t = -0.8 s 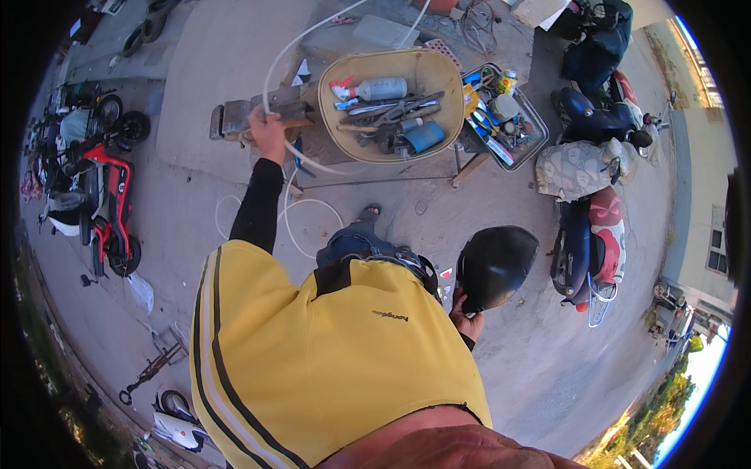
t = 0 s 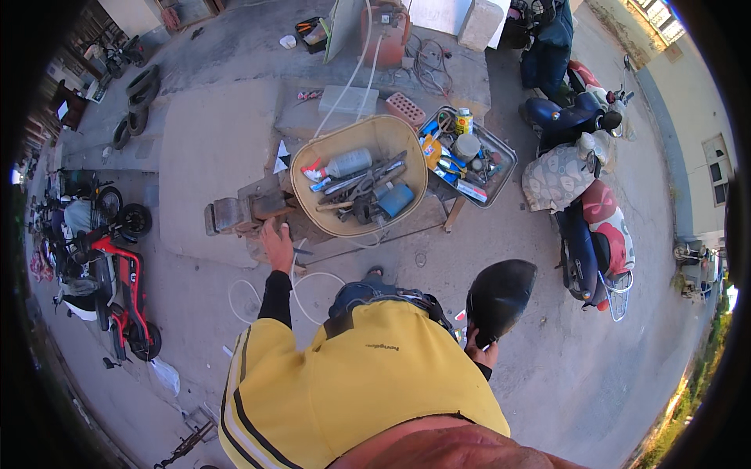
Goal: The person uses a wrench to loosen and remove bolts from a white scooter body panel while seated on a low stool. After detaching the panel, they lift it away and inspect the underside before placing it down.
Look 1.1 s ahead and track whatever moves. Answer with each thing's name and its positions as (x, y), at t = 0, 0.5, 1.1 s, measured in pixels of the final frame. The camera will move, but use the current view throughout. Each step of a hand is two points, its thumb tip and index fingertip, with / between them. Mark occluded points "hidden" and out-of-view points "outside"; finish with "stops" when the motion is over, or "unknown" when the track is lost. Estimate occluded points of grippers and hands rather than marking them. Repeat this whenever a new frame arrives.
left hand: (285, 229)/(274, 223) (329, 220)/(334, 220) (330, 228)/(331, 223)

